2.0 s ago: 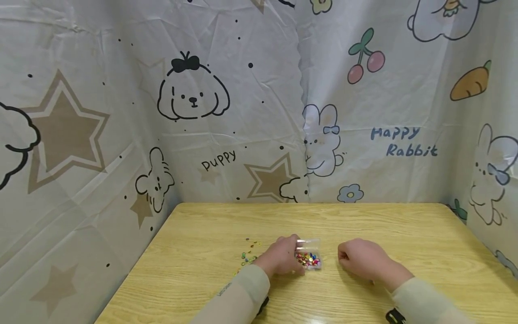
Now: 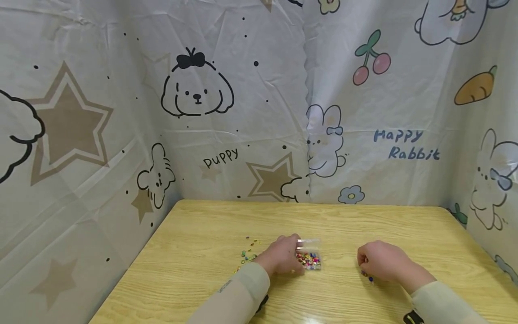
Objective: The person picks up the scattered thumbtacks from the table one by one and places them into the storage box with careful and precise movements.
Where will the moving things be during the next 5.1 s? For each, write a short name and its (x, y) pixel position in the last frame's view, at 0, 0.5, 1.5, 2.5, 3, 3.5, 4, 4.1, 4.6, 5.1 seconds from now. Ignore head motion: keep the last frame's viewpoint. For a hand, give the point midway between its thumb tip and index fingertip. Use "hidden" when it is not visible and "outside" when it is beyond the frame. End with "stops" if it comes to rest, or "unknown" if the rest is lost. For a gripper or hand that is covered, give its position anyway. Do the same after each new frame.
red thumbtack: (362, 262) (359, 261) (318, 259) hidden hidden hidden hidden hidden hidden hidden
pale thumbtack: hidden hidden hidden hidden hidden (363, 262) (365, 262) (364, 262) (337, 262) (316, 259)
right hand: (354, 263) (350, 259) (312, 257) (347, 258) (356, 265) (358, 260) (361, 264) (358, 262) (330, 258) (309, 256)

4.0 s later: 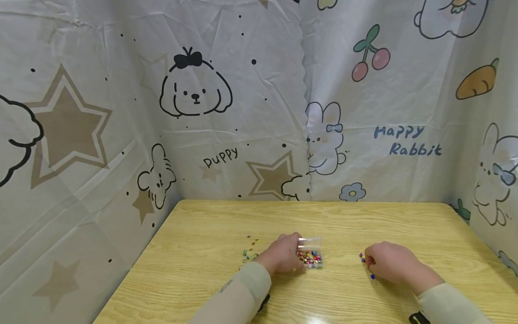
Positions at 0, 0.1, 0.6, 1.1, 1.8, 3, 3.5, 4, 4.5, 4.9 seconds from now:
pale thumbtack: (367, 260) (365, 260) (338, 260) (317, 258) hidden hidden hidden hidden hidden hidden
blue thumbtack: (362, 256) (362, 256) hidden hidden hidden (362, 257) (349, 262) (323, 258) hidden hidden
right hand: (362, 262) (359, 261) (331, 256) (310, 255) (333, 248) (358, 257) (342, 259) (317, 256) (312, 258) (320, 249)

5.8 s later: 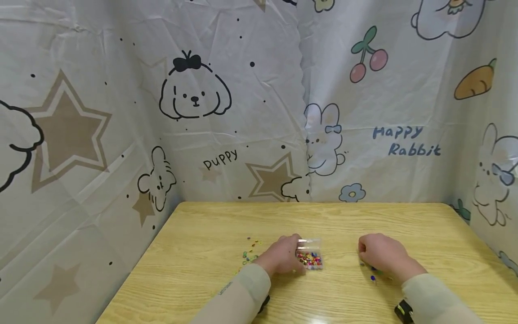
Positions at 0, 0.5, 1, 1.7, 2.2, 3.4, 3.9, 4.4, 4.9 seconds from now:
colored thumbtack: (360, 254) (349, 253) (321, 256) hidden hidden hidden hidden hidden hidden
yellow thumbtack: hidden hidden hidden hidden (361, 257) (321, 259) (319, 260) hidden hidden
right hand: (355, 251) (340, 250) (315, 257) (336, 248) (355, 254) (315, 257) (312, 257) (316, 251) (347, 247)

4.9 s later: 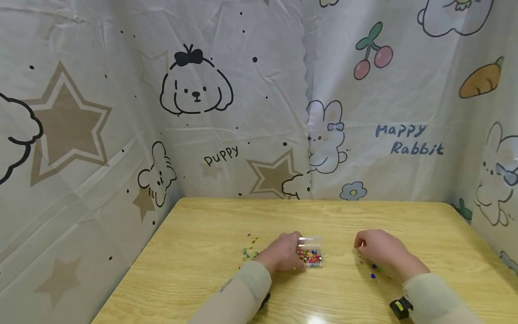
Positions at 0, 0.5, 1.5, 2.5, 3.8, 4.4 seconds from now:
gold thumbtack: (359, 256) (359, 255) (323, 258) hidden hidden hidden
small green thumbtack: (361, 262) (361, 262) (361, 262) (361, 262) (332, 257) (319, 256)
right hand: (348, 245) (352, 252) (318, 255) (354, 251) (325, 252) (311, 256)

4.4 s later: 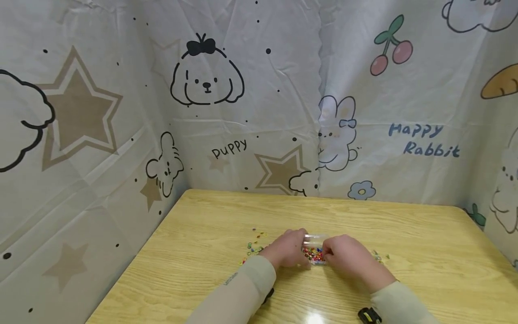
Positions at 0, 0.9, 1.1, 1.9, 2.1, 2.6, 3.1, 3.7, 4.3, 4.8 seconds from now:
pale green thumbtack: (375, 252) (375, 252) (375, 252) (378, 252) (371, 251) (333, 255) (325, 255) hidden hidden hidden
right hand: (317, 254) (365, 247) (369, 249) (372, 249) (364, 246) (326, 248) (318, 253) (349, 242) (375, 253) (374, 252)

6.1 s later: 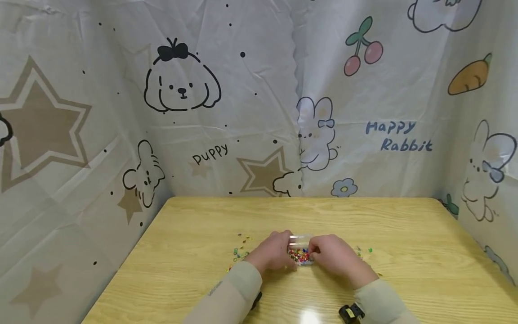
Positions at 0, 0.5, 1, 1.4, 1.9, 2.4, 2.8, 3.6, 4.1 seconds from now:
green thumbtack: (371, 250) (371, 250) (371, 250) (371, 249) (370, 250) (368, 249) (346, 249) (312, 252) (311, 252)
right hand: (303, 252) (321, 241) (360, 240) (362, 245) (360, 246) (359, 244) (338, 246) (305, 251) (305, 250)

